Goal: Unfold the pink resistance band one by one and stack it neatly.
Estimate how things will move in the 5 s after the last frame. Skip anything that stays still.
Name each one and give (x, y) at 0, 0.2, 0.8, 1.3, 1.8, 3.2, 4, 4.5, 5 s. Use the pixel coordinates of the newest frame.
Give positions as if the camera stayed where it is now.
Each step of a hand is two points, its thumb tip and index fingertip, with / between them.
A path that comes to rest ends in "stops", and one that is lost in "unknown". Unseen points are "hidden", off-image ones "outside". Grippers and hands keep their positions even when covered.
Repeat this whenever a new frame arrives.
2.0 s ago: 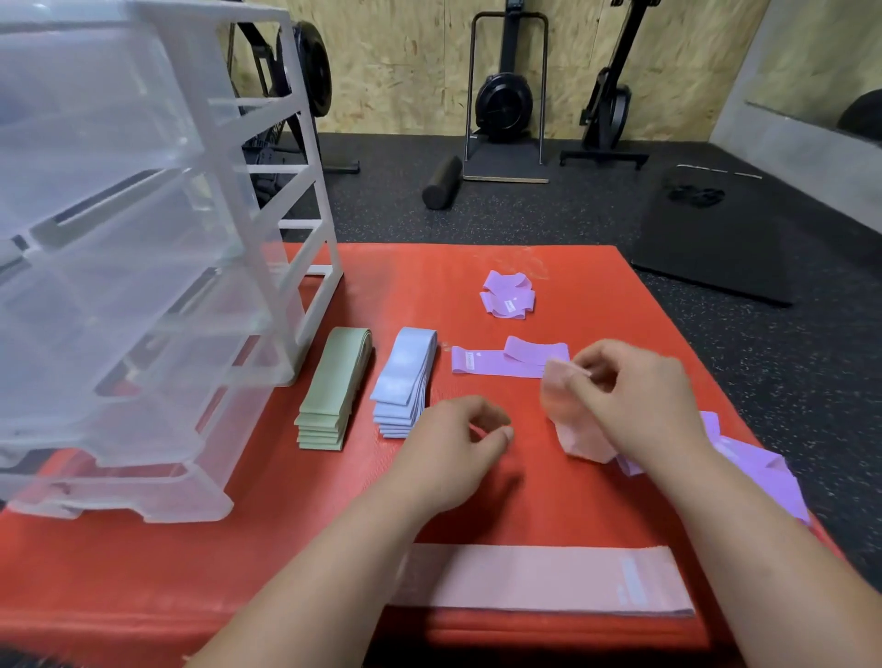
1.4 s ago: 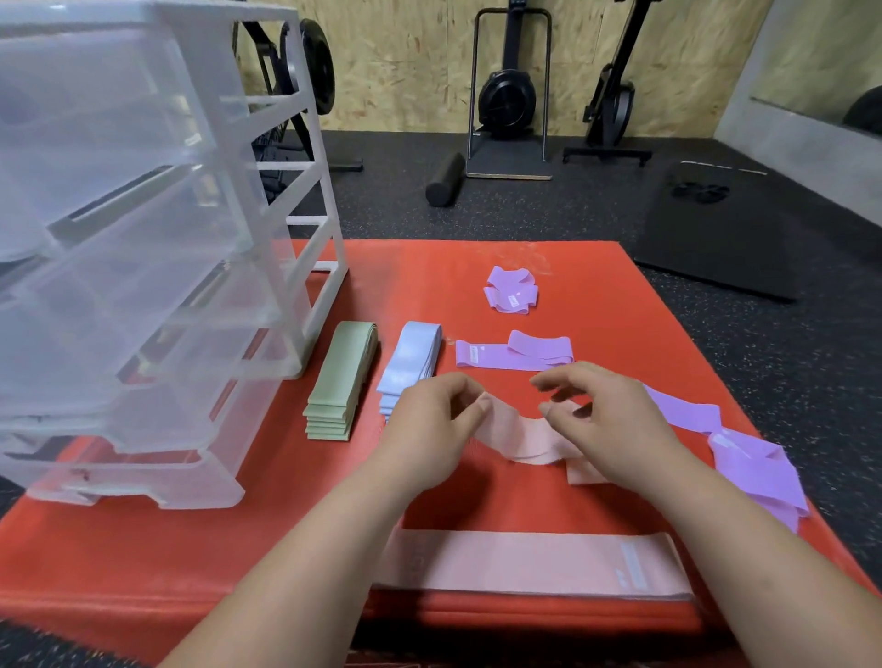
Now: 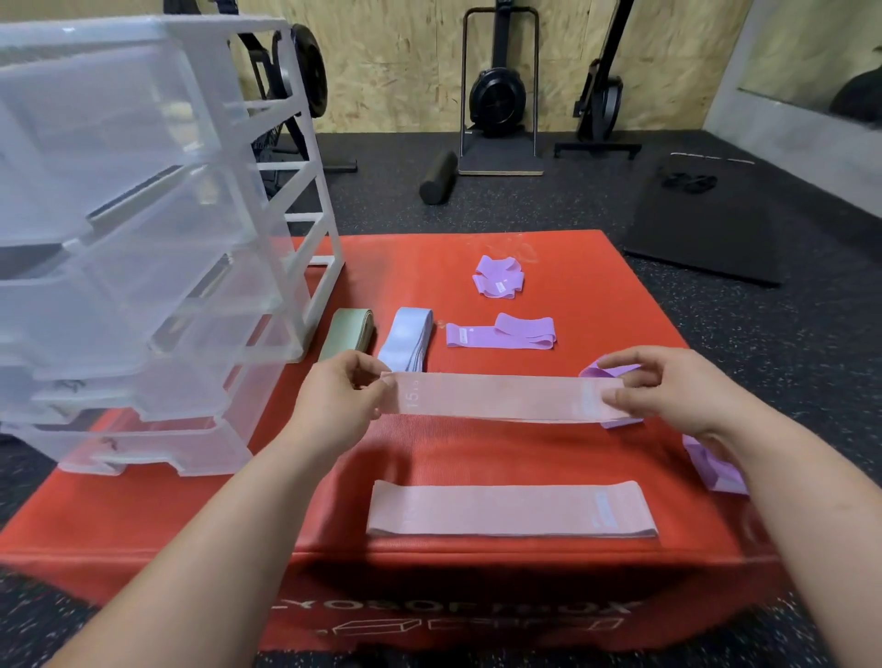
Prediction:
pink resistance band: (499, 397) (503, 410) (515, 494) (512, 507) (507, 504) (531, 505) (533, 496) (468, 469) (418, 490)
stack of pink resistance bands: (510, 510) (510, 510) (510, 510) (510, 510) (506, 519) (531, 519) (513, 521) (452, 509) (414, 517)
left hand: (388, 377)/(386, 379) (384, 395)/(380, 386) (384, 469)/(383, 461) (387, 482)/(388, 453) (401, 541)/(413, 470) (451, 532)/(459, 494) (541, 474)/(518, 444) (444, 456)/(429, 428) (351, 484)/(342, 458)
right hand: (608, 399)/(600, 370) (624, 408)/(615, 384) (637, 483)/(631, 453) (627, 501)/(621, 471) (630, 546)/(607, 486) (633, 508)/(623, 474) (557, 515)/(556, 450) (485, 533)/(479, 437) (454, 534)/(440, 457)

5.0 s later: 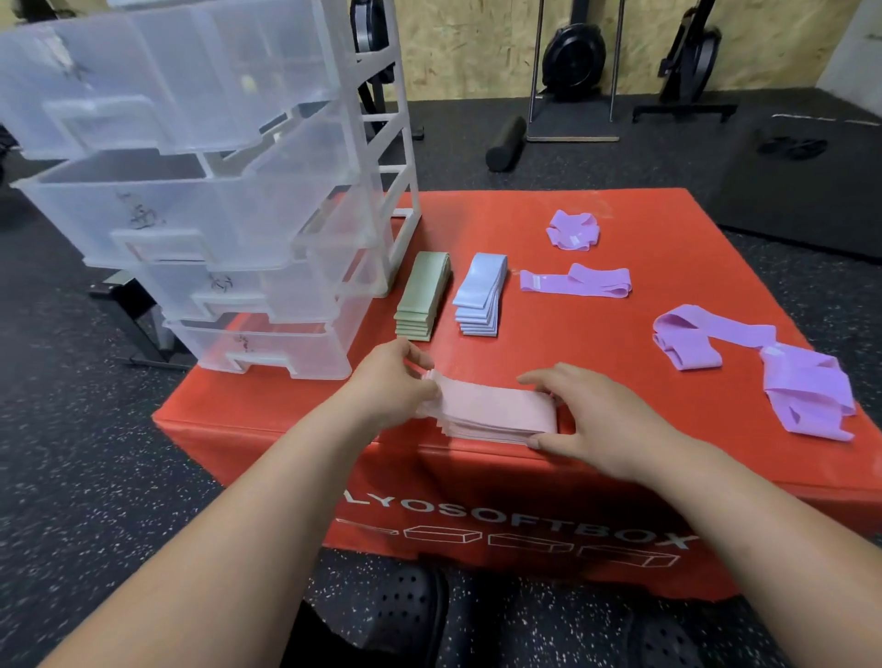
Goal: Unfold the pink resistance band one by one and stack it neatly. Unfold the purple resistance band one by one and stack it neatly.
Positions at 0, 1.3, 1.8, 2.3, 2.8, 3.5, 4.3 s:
pink resistance band: (493, 408) (485, 378) (437, 336) (434, 371) (456, 358) (393, 385) (393, 385)
stack of pink resistance bands: (489, 430) (483, 402) (441, 352) (438, 385) (456, 366) (391, 397) (391, 397)
purple resistance band: (576, 282) (576, 282) (576, 282) (576, 282) (576, 282) (576, 282) (592, 306)
left hand: (437, 392)/(430, 371) (488, 431)/(479, 342) (418, 371)/(404, 329) (424, 399)/(394, 369) (478, 358)/(452, 318) (570, 350)/(560, 308) (581, 295)/(566, 262)
right hand: (528, 441)/(518, 377) (496, 377)/(495, 337) (455, 327)/(462, 307) (446, 360)/(461, 342) (505, 336)/(512, 329) (588, 309)/(605, 283) (612, 280)/(610, 251)

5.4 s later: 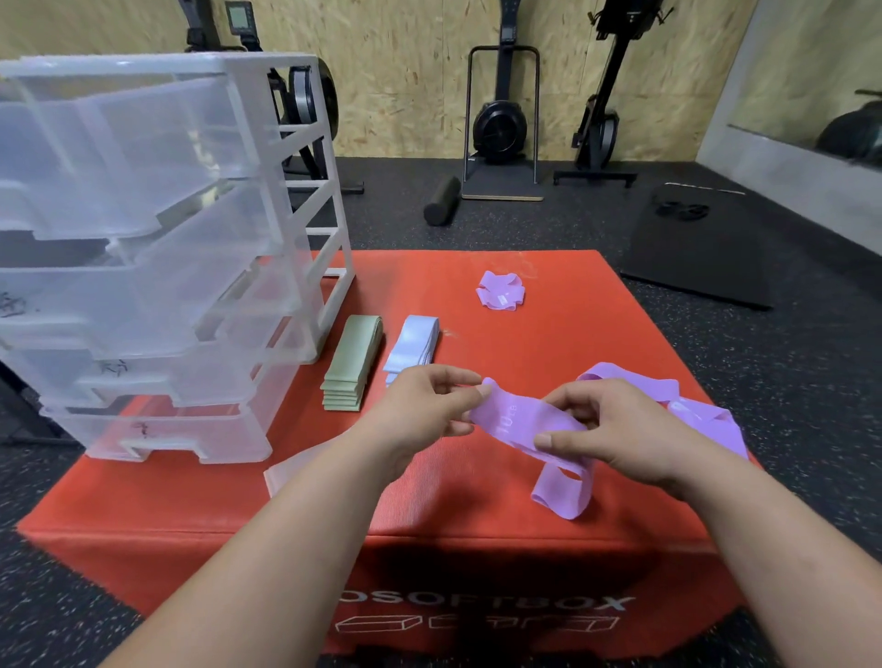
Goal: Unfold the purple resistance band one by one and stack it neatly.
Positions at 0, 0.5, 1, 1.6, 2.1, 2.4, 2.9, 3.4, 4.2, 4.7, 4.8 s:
purple resistance band: (537, 434) (544, 433) (546, 477) (555, 489) (557, 496) stops
purple resistance band: (714, 427) (714, 427) (714, 427) (714, 427) (707, 444) (697, 436) (619, 403) (600, 420) (561, 410) (522, 412) (522, 406)
left hand: (486, 392)/(480, 385) (429, 376)/(434, 380) (428, 449)/(433, 429) (436, 459)/(449, 419) (497, 442)/(495, 411) (532, 438)/(526, 414) (552, 409)/(550, 381) (527, 424)/(522, 396) (514, 375)/(522, 353) (455, 361)/(470, 346) (456, 356)/(466, 342)
right hand: (540, 441)/(538, 425) (608, 472)/(607, 450) (672, 491)/(653, 459) (671, 494)/(668, 460) (735, 457)/(728, 426) (708, 447)/(700, 432) (656, 400)/(638, 388) (656, 408)/(624, 395) (543, 376)/(539, 371) (585, 431)/(582, 430) (591, 405)/(584, 405)

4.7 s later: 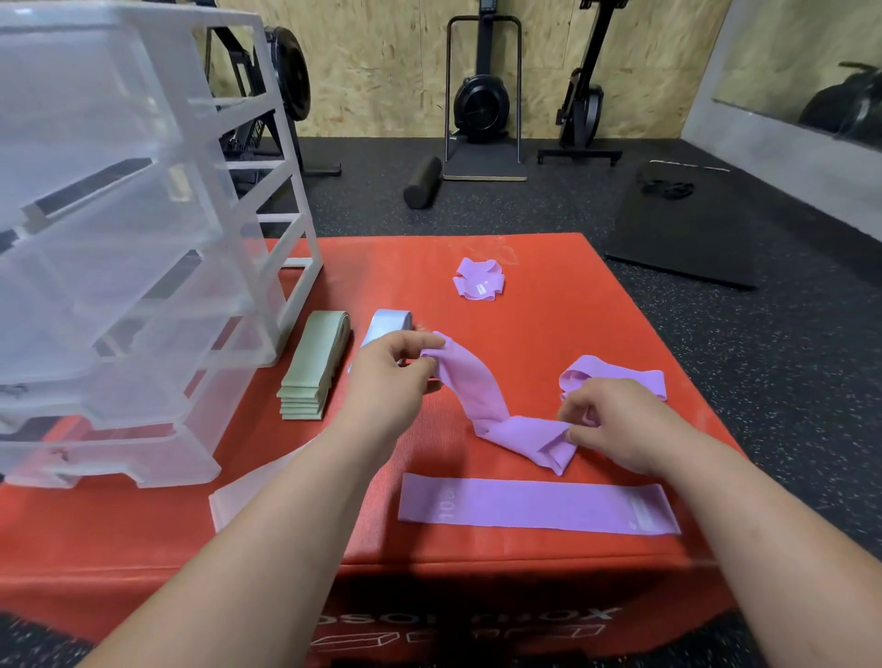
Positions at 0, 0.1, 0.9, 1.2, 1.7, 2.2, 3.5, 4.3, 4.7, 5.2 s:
purple resistance band: (499, 416) (499, 410) (505, 415) (496, 424) (520, 376) (508, 394) (507, 432) (521, 414) (533, 440) (541, 426)
left hand: (423, 364)/(440, 346) (423, 358)/(436, 342) (420, 404)/(430, 381) (422, 409)/(430, 378) (459, 381)/(450, 352) (496, 359)/(499, 362) (403, 408)/(414, 378) (408, 395)/(419, 400) (407, 415)/(419, 428) (420, 404)/(414, 417)
right hand: (568, 434)/(564, 435) (574, 406)/(566, 406) (575, 405)/(576, 377) (557, 398)/(559, 385) (584, 321)/(579, 304) (523, 361)/(523, 328) (598, 426)/(588, 413) (626, 410)/(631, 414) (637, 430)/(638, 434) (658, 424)/(662, 430)

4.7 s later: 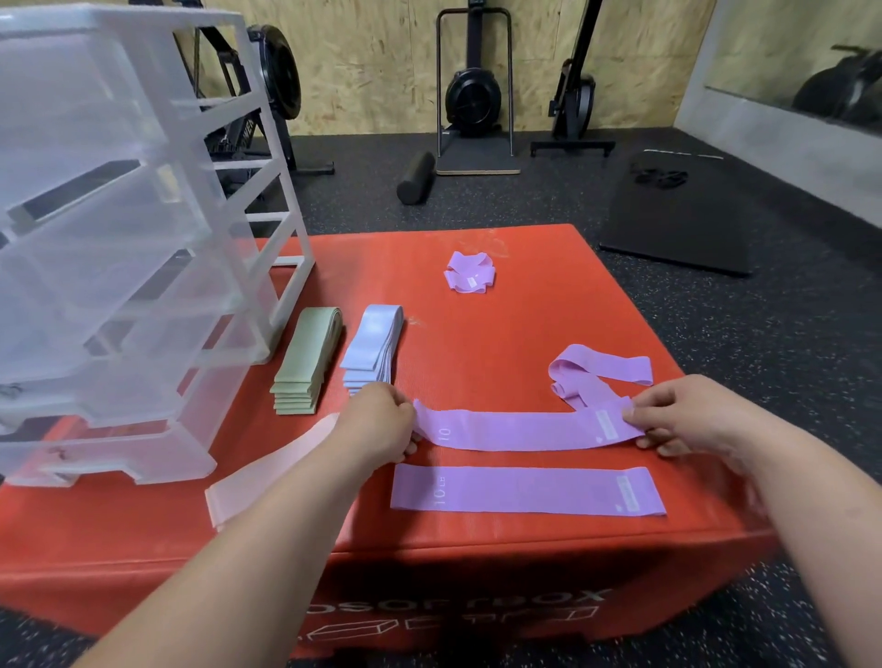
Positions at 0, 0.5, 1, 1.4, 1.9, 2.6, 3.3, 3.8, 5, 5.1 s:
purple resistance band: (524, 428) (530, 413) (521, 475) (521, 482) (518, 483) (526, 496) stops
purple resistance band: (469, 271) (469, 271) (469, 271) (469, 271) (469, 271) (469, 271) (469, 271) (480, 297) (496, 358) (495, 360)
left hand: (399, 407)/(410, 419) (410, 395)/(404, 408) (395, 455)/(391, 460) (398, 462)/(391, 448) (410, 505)/(421, 441) (449, 466)/(448, 405) (477, 405)/(469, 373) (472, 406)/(461, 376) (456, 353)/(455, 333) (456, 354)/(458, 332)
right hand: (624, 415)/(625, 419) (644, 408)/(648, 414) (641, 461)/(646, 455) (641, 485)/(646, 471) (652, 529)/(626, 469) (594, 447)/(592, 407) (445, 319)/(452, 291) (494, 303)/(492, 293) (527, 335)/(516, 330) (528, 340)/(519, 339)

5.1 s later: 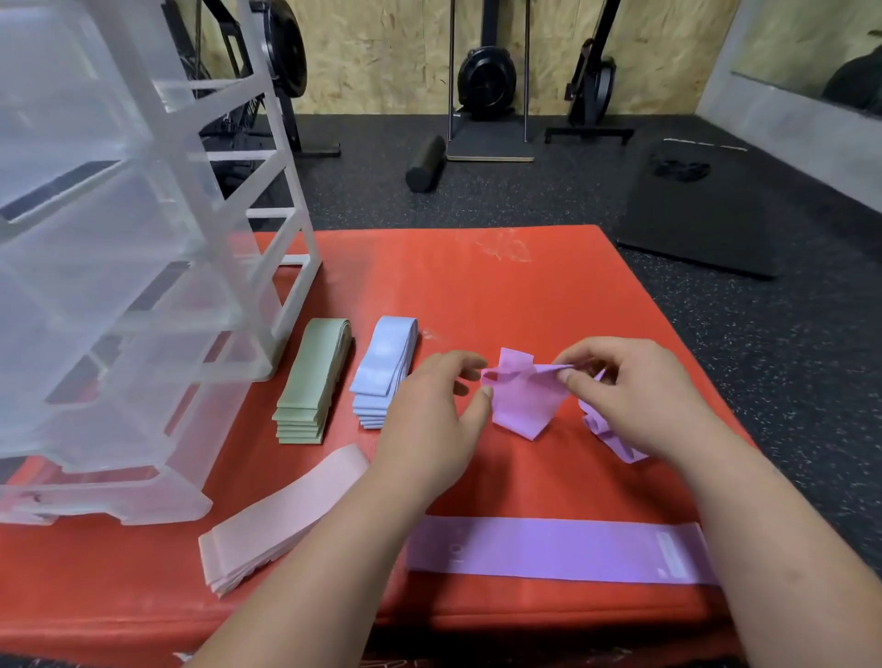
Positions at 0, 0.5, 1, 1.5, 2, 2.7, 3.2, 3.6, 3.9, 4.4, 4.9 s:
purple resistance band: (524, 393) (547, 399) (588, 391) (592, 411) (570, 460) (571, 496) (559, 549) (556, 548) (556, 556) (563, 551) (569, 554)
left hand: (483, 389)/(485, 363) (532, 392)/(544, 350) (513, 440)/(479, 449) (478, 444)/(455, 439) (468, 457)/(460, 428) (422, 469)/(425, 461) (397, 520)/(404, 515) (405, 519)/(405, 501) (433, 552)/(441, 494) (439, 573)/(451, 499) (488, 525)/(483, 468)
right hand: (565, 376)/(556, 377) (567, 393)/(572, 352) (677, 346)/(682, 312) (721, 395)/(717, 365) (680, 450)/(669, 430) (709, 491)/(703, 469) (698, 540)/(699, 514) (690, 556)/(687, 522) (697, 601)/(671, 516) (714, 596)/(670, 525) (665, 483)/(658, 441)

